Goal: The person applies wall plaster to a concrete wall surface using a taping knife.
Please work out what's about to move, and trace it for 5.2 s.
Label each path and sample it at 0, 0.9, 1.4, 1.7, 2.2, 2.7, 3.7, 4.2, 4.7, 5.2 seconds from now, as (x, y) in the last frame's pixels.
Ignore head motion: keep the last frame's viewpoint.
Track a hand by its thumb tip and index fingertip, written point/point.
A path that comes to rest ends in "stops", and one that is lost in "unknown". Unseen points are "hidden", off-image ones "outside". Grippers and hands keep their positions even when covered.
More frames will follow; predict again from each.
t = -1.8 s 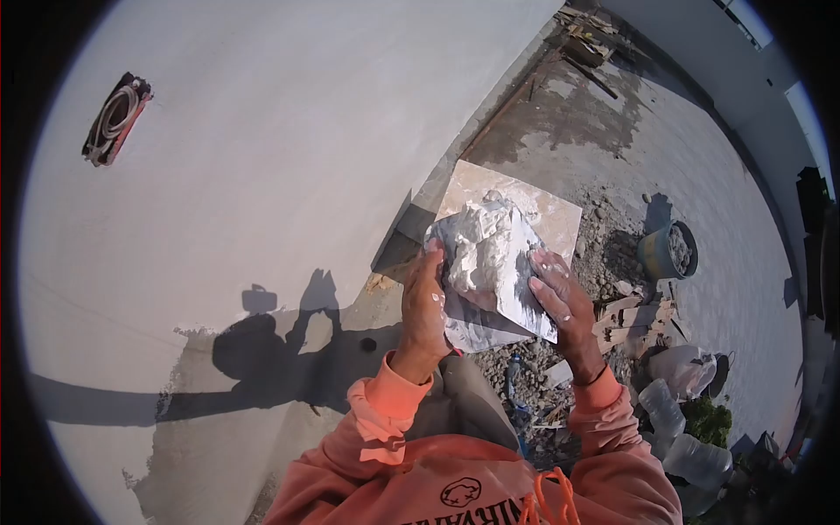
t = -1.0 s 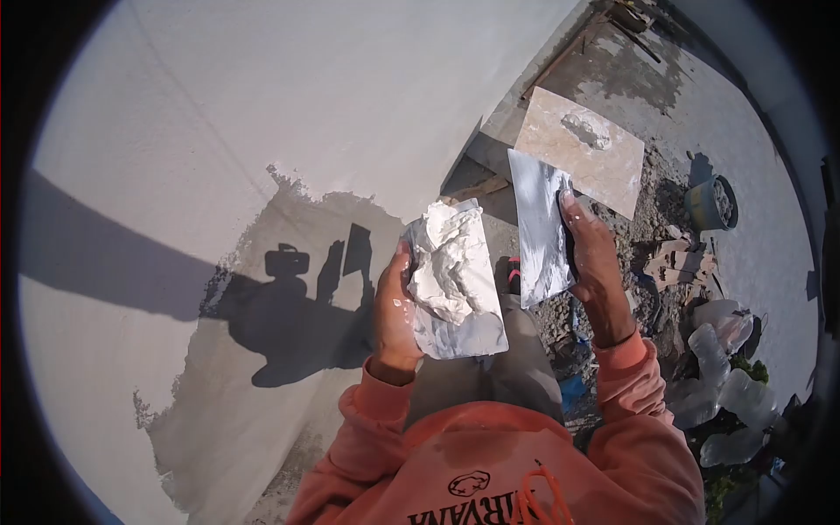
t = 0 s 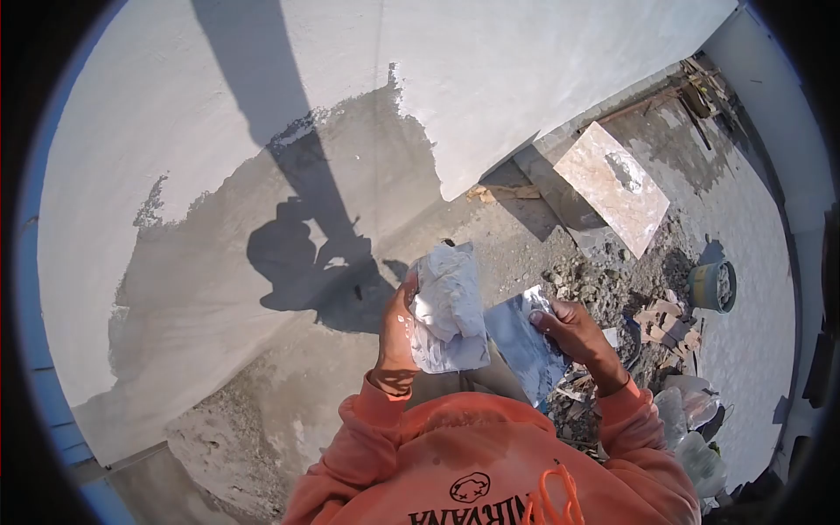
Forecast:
metal plastering sheet with rounded corner: (449, 308) (260, 331) (233, 333) (254, 313) (305, 242) (284, 230) (203, 294) (199, 302) (209, 294) (209, 296)
rectangular metal taping knife blade: (528, 341) (270, 383) (232, 364) (236, 341) (275, 258) (433, 117) (331, 134) (252, 188) (411, 107) (368, 125)
left hand: (407, 278)/(439, 268) (223, 330)/(248, 305) (205, 330)/(222, 309) (228, 306)/(247, 289) (272, 236)/(292, 223) (248, 226)/(271, 214) (178, 288)/(196, 273) stops
right hand: (533, 316)/(536, 329) (324, 409)/(266, 390) (262, 388)/(232, 376) (259, 348)/(241, 340) (284, 240)/(288, 237) (446, 120)/(446, 109) (321, 154)/(334, 136) (249, 213)/(250, 186) (405, 114)/(417, 106) (357, 140)/(369, 125)

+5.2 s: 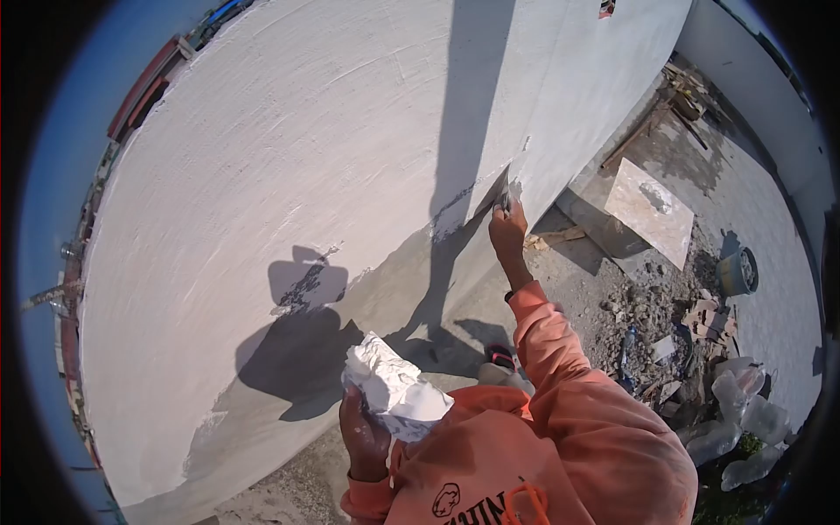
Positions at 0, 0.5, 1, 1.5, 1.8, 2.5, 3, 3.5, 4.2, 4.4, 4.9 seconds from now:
metal plastering sheet with rounded corner: (394, 387) (392, 388) (400, 388) (409, 379) (401, 391) (391, 396) (366, 404) (363, 403) (353, 410) stops
rectangular metal taping knife blade: (507, 194) (434, 251) (537, 160) (550, 170) (554, 166) (528, 168) (466, 208) (543, 175) (403, 273) (403, 329) (365, 436)
left hand: (348, 389)/(361, 366) (344, 390)/(356, 367) (354, 389)/(366, 365) (357, 382)/(372, 359) (353, 392)/(367, 368) (345, 397)/(360, 375) (323, 407)/(335, 383) (316, 408)/(331, 383) (309, 413)/(327, 388) (302, 403)/(318, 384) (316, 408)/(339, 387)
right hand: (499, 209)/(505, 193) (428, 275)/(434, 249) (536, 169)/(534, 165) (551, 177)/(551, 173) (555, 169)/(552, 165) (529, 174)/(528, 171) (456, 235)/(465, 206) (540, 188)/(549, 184) (403, 295)/(406, 264) (416, 348)/(413, 337) (405, 457)/(363, 448)

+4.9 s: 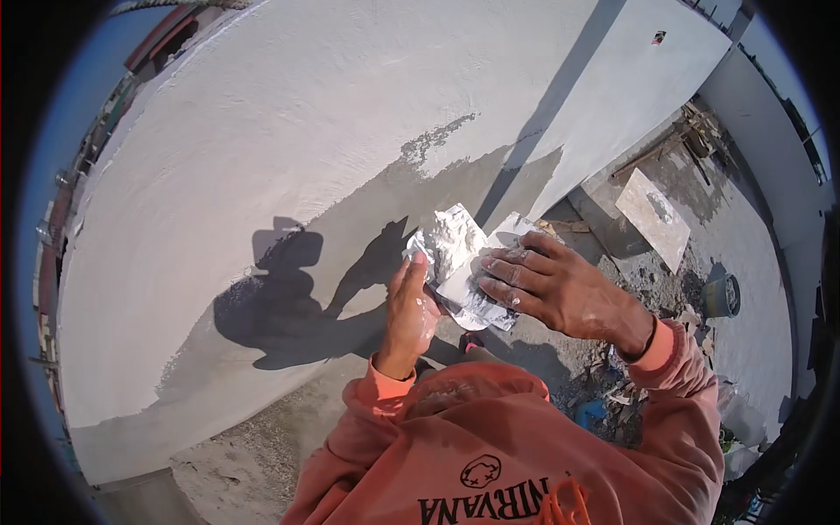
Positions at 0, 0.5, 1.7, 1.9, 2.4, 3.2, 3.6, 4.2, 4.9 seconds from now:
metal plastering sheet with rounded corner: (453, 257) (500, 246) (392, 317) (366, 330) (331, 355) (356, 340) (330, 355) (324, 363) (353, 353)
rectangular metal taping knife blade: (488, 270) (534, 246) (521, 156) (484, 174) (372, 231) (544, 138) (457, 175) (427, 237) (506, 195)
left hand: (419, 252)/(442, 239) (471, 239)/(484, 232) (356, 316)/(372, 297) (323, 326)/(345, 307) (290, 353)/(305, 334) (313, 339)/(328, 322) (287, 353)/(301, 334) (281, 364)/(295, 343) (308, 356)/(320, 335)
right hand: (524, 298)/(488, 280) (582, 250)/(555, 246) (516, 167)/(523, 149) (475, 190)/(488, 166) (368, 258)/(378, 221) (533, 152)/(540, 138) (446, 199)/(460, 166) (433, 256)/(431, 243) (514, 197)/(513, 193)

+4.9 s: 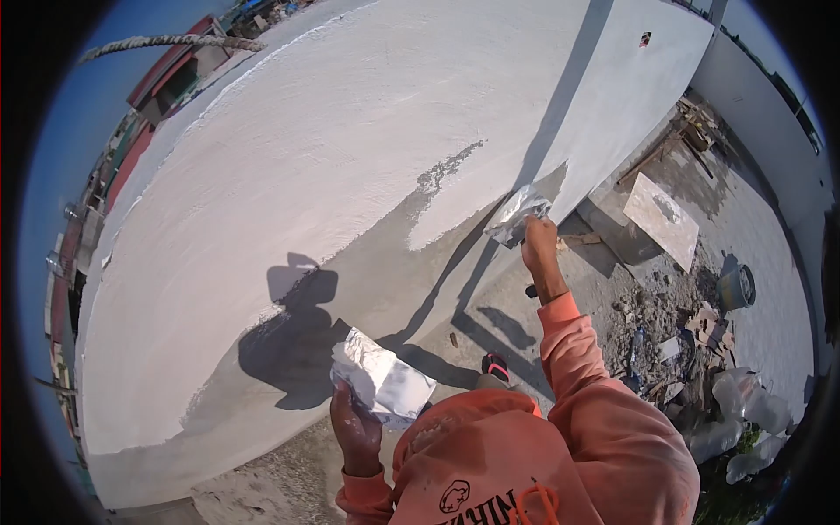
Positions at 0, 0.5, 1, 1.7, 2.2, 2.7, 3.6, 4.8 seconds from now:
metal plastering sheet with rounded corner: (382, 378) (373, 359) (349, 350) (360, 359) (329, 392) (335, 394) (340, 394) (325, 412)
rectangular metal taping knife blade: (517, 215) (448, 297) (374, 362) (504, 181) (430, 183) (480, 208) (460, 188) (503, 206)
left hand: (338, 383)/(349, 363) (328, 353)/(349, 331) (311, 345)/(333, 325) (316, 353)/(333, 333) (289, 388)/(307, 366) (293, 389)/(310, 366) (296, 386)/(313, 360) (300, 426)/(298, 408)
right hand: (525, 216)/(524, 213) (463, 322)/(447, 296) (419, 386)/(376, 381) (514, 187)/(509, 182) (414, 202)/(435, 175) (488, 203)/(489, 207) (463, 195)/(474, 185) (505, 210)/(502, 207)

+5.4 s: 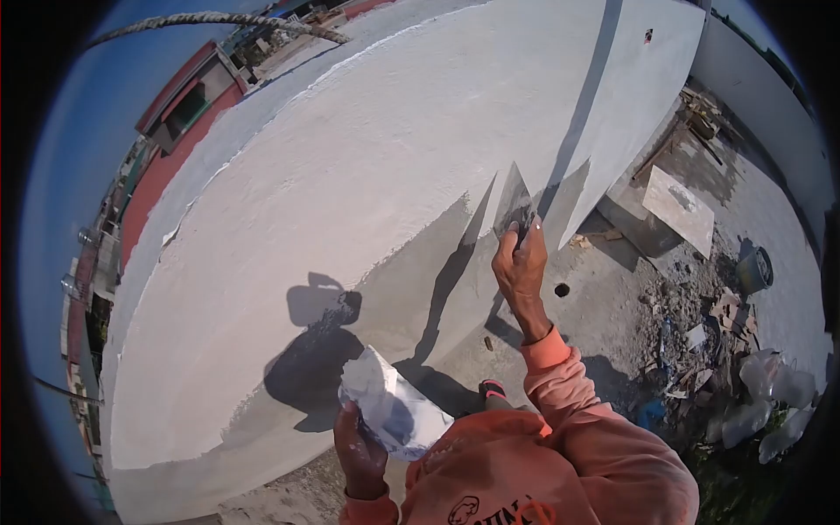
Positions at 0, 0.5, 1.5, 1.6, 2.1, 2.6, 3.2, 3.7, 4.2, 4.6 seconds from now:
metal plastering sheet with rounded corner: (394, 404) (387, 401) (339, 447) (343, 445) (413, 426) (401, 416) (328, 439) (318, 446) stops
rectangular metal taping knife blade: (513, 203) (442, 241) (345, 488) (360, 480) (423, 460) (493, 299) (429, 244) (484, 265) (441, 253) (365, 298)
left hand: (345, 408)/(359, 385) (340, 401)/(354, 380) (313, 438)/(341, 431) (316, 437)/(343, 431) (386, 416)/(407, 408) (363, 406)/(382, 393) (294, 430)/(312, 415) (283, 437)/(300, 421) stops
right hand: (515, 229)/(523, 219) (447, 268)/(451, 231) (378, 515)/(343, 497) (390, 506)/(358, 489) (476, 475)/(437, 465) (507, 311)/(502, 311) (412, 271)/(428, 243) (480, 264)/(480, 261) (438, 272)/(443, 261) (363, 323)/(367, 295)

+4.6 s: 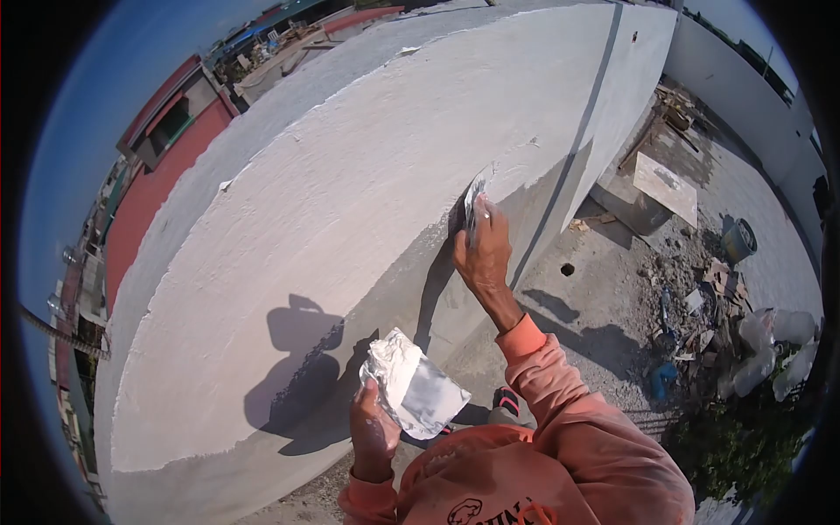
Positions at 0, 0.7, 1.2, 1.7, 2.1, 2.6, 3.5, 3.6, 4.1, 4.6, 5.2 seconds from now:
metal plastering sheet with rounded corner: (413, 385) (416, 388) (414, 388) (412, 394) (412, 382) (406, 336) (423, 371) (425, 375) (423, 370) (425, 365) (425, 388)
rectangular metal taping knife blade: (475, 203) (538, 177) (541, 164) (533, 160) (465, 242) (515, 334) (466, 353) (464, 355) (461, 361) (464, 358) (497, 337)
left hand: (371, 381)/(386, 361) (374, 385)/(386, 367) (367, 389)/(381, 374) (365, 396)/(381, 378) (365, 382)/(383, 363) (369, 350)/(387, 332) (419, 411)/(423, 364) (417, 410)/(423, 364) (413, 389)/(419, 364) (405, 389)/(410, 376) (392, 381)/(410, 365)
right hand: (467, 233)/(481, 197) (542, 176)/(541, 183) (541, 181)/(541, 181) (527, 182)/(535, 162) (467, 271)/(469, 244) (533, 337)/(525, 340) (486, 350)/(476, 336) (485, 350)/(473, 336) (485, 357)/(471, 345) (492, 352)/(478, 343) (491, 381)/(488, 346)

